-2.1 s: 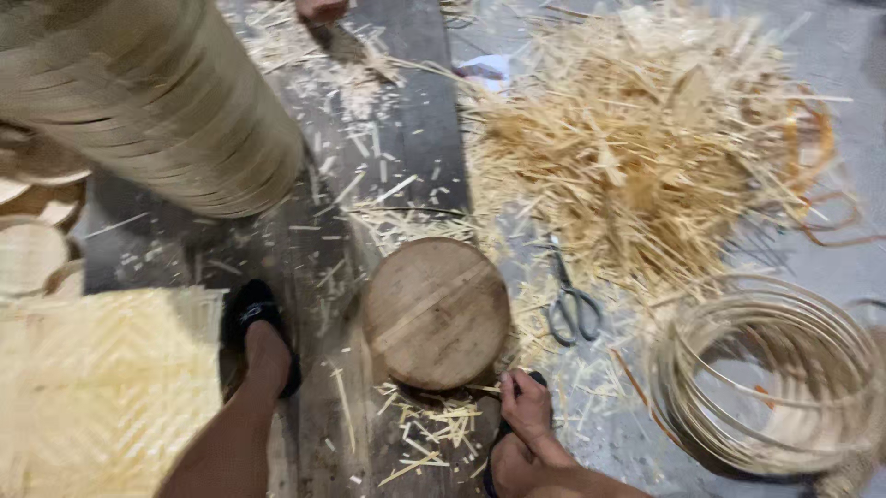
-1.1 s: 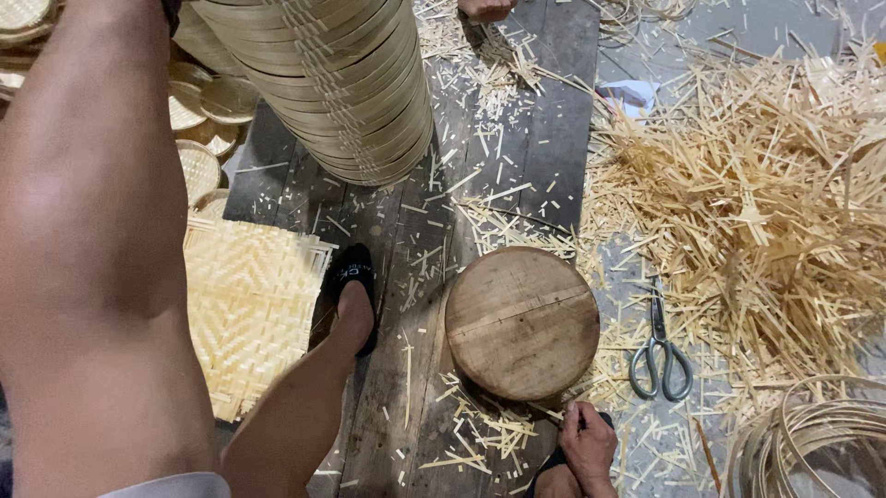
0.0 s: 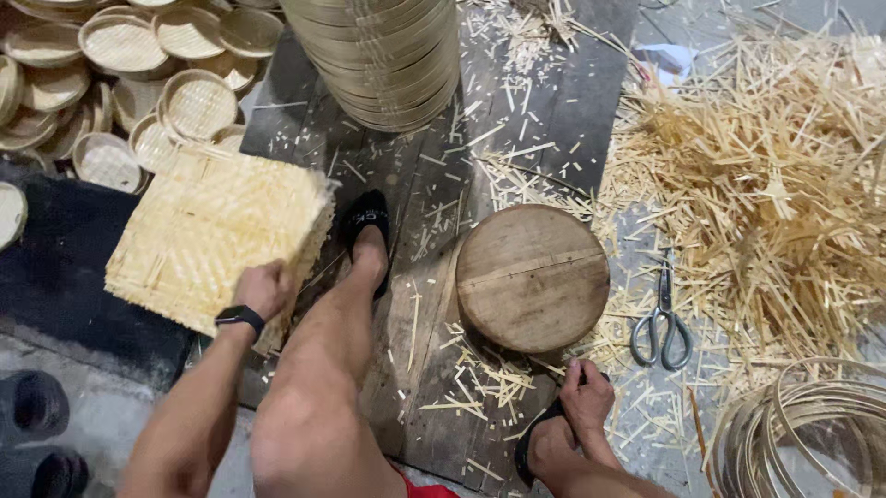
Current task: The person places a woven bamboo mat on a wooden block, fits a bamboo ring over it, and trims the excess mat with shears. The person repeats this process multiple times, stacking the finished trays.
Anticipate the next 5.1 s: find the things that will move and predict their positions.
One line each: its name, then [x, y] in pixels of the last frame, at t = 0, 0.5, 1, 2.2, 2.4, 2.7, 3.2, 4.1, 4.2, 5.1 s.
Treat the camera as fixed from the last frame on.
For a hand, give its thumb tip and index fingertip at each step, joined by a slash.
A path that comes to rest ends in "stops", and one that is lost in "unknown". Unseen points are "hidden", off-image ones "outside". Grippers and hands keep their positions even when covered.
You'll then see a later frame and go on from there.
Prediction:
woven bamboo mat: [219, 235] [511, 250] [540, 281] [573, 287] [533, 277] [527, 284] [515, 286] [536, 289] stops
bamboo ring: [842, 432] [842, 432] [842, 432] [842, 432] [842, 432] [842, 432] [842, 432] outside outside [598, 302]
left hand: [290, 270]/[285, 269] [445, 325]/[461, 301] [463, 271]/[444, 260] [500, 329]/[501, 323] [458, 280]/[449, 266] [473, 295]/[462, 255] [495, 378]/[510, 302] [590, 339]/[544, 436] [525, 303]/[491, 371] [476, 208]/[485, 244]
right hand: [573, 361]/[575, 362] [621, 342]/[591, 344] [592, 335]/[594, 327] [525, 338]/[536, 301] [523, 333]/[533, 295] [518, 338]/[531, 300] outside/[845, 482] [543, 413]/[609, 396] [524, 378]/[563, 380] [758, 320]/[718, 285]

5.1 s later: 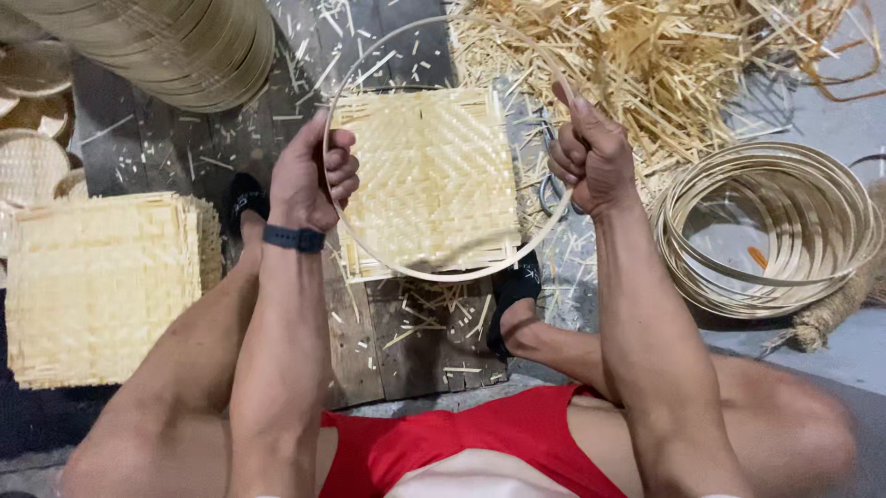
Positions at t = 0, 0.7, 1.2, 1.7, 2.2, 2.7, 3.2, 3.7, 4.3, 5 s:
woven bamboo mat: [425, 183] [425, 183] [425, 183] [425, 183] [425, 183] [425, 183] [425, 183] [429, 157] [437, 184] [429, 184]
bamboo ring: [450, 148] [454, 165] [436, 166] [439, 201] [439, 197] [443, 200] [448, 197] [473, 191] [476, 224] [444, 227]
left hand: [308, 115]/[331, 143] [312, 129]/[311, 159] [332, 165]/[329, 154] [349, 193]/[350, 180] [353, 190]/[345, 177] [357, 191]/[349, 181] [357, 187]/[351, 182] [416, 96]/[416, 97] [423, 99]/[418, 118] [412, 107]/[406, 124]
right hand: [583, 98]/[551, 89] [581, 101]/[591, 143] [515, 159]/[520, 145] [506, 182]/[512, 175] [505, 182]/[508, 177] [500, 178]/[506, 175] [497, 173]/[503, 173] [408, 262]/[407, 216] [443, 107]/[445, 117] [475, 112]/[477, 144]

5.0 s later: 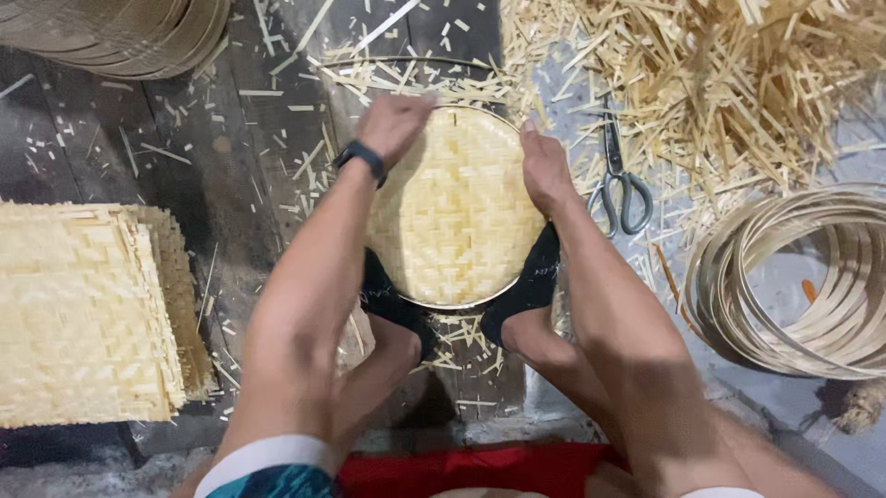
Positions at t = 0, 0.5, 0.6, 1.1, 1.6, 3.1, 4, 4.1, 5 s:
woven bamboo mat: [454, 205] [457, 209] [450, 204] [446, 196] [476, 220] [459, 224] [453, 220] [458, 220] [449, 230]
round wooden block: hidden hidden hidden hidden [471, 218] [457, 215] [449, 212] [454, 213] [443, 223]
bamboo ring: [454, 206] [456, 204] [449, 196] [444, 189] [471, 221] [457, 216] [449, 214] [454, 214] [443, 225]
metal shears: [616, 177] [616, 177] [616, 177] [616, 177] [616, 177] [616, 177] [553, 205] [557, 204] [568, 200]
left hand: [435, 90]/[423, 104] [361, 123]/[361, 139] [335, 153]/[339, 164] [330, 159]/[349, 184] [303, 189]/[381, 194] [466, 234]/[485, 200] [498, 250]/[492, 185] [496, 252]/[492, 187] [464, 287]/[500, 233]
right hand: [524, 106]/[517, 141] [578, 105]/[591, 109] [629, 123]/[644, 127] [544, 189]/[547, 187] [603, 173]/[557, 176] [611, 175]/[638, 166] [559, 229]/[584, 207] [563, 227]/[589, 216] [575, 206]/[588, 193]

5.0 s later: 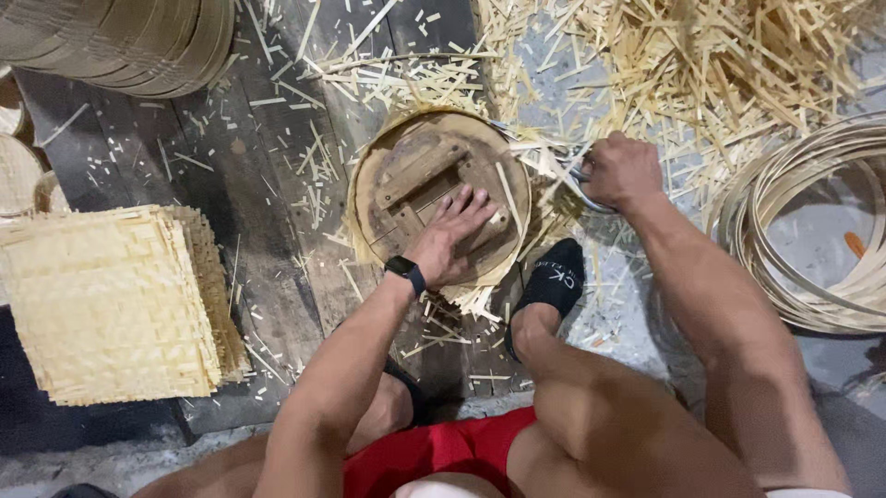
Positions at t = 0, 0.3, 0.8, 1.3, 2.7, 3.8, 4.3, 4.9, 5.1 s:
metal shears: [568, 166] [535, 145] [535, 149] [550, 154] [543, 165] [506, 152] [522, 153] [544, 163] [508, 150]
left hand: [469, 260]/[495, 201] [454, 261]/[492, 207] [505, 229]/[457, 181] [483, 261]/[463, 199] [478, 248]/[453, 177] [495, 218]/[436, 178] [481, 253]/[450, 187] [445, 271]/[463, 213] [441, 273]/[461, 215]
right hand: [574, 170]/[588, 156] [562, 163]/[573, 138] [552, 159]/[569, 149] [564, 159]/[579, 153] [551, 175]/[575, 162] [528, 172]/[551, 156] [537, 159]/[556, 150] [547, 176]/[578, 154] [516, 162]/[559, 149]

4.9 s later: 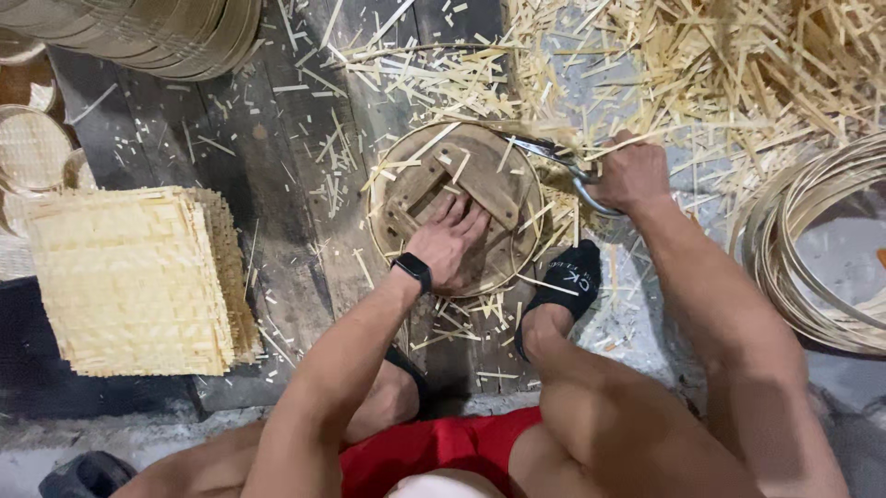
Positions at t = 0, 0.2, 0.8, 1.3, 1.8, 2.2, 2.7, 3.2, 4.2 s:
round wooden block: [455, 208] [454, 209] [453, 209] [463, 219] [465, 228] [451, 216] [452, 211] [462, 169] [505, 150]
bamboo ring: [455, 208] [454, 209] [453, 209] [462, 219] [461, 228] [451, 217] [452, 211] [463, 169] [488, 130]
metal shears: [568, 163] [532, 149] [534, 144] [676, 131] stops
left hand: [459, 267]/[482, 211] [455, 270]/[479, 213] [438, 274]/[477, 228] [489, 131]/[483, 122] [511, 151]/[492, 144] [403, 159]/[393, 150] [377, 210]/[368, 216] [430, 249]/[420, 252] [456, 201]/[423, 145]
right hand: [570, 177]/[603, 156] [538, 162]/[583, 150] [556, 166]/[582, 157] [615, 177]/[663, 151] [527, 227]/[533, 229] [653, 158]/[644, 143] [532, 234]/[536, 231] [543, 210]/[546, 209] [556, 105]/[504, 86]

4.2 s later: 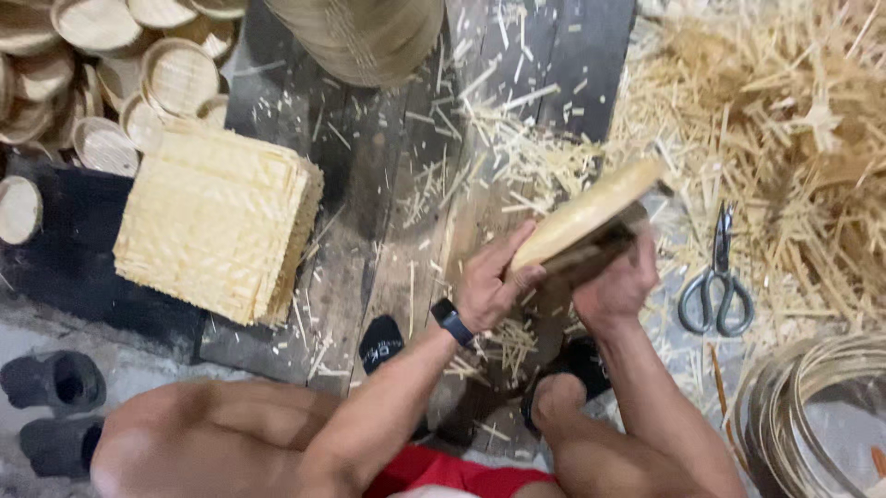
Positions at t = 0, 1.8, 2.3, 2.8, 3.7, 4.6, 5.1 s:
round wooden block: [598, 241] [516, 239] [516, 239] [516, 239] [516, 239] hidden hidden
woven bamboo mat: [205, 221] [205, 221] [205, 221] [205, 221] [329, 125] [571, 218] [806, 222]
woven bamboo mat: hidden hidden hidden hidden [331, 130] [498, 248] [523, 235]
right hand: [647, 224]/[606, 196] [582, 322]/[583, 331] [581, 327]/[581, 330] [581, 325]/[583, 333] [593, 320]/[589, 325] [641, 286]/[649, 288] [823, 271]/[793, 243]

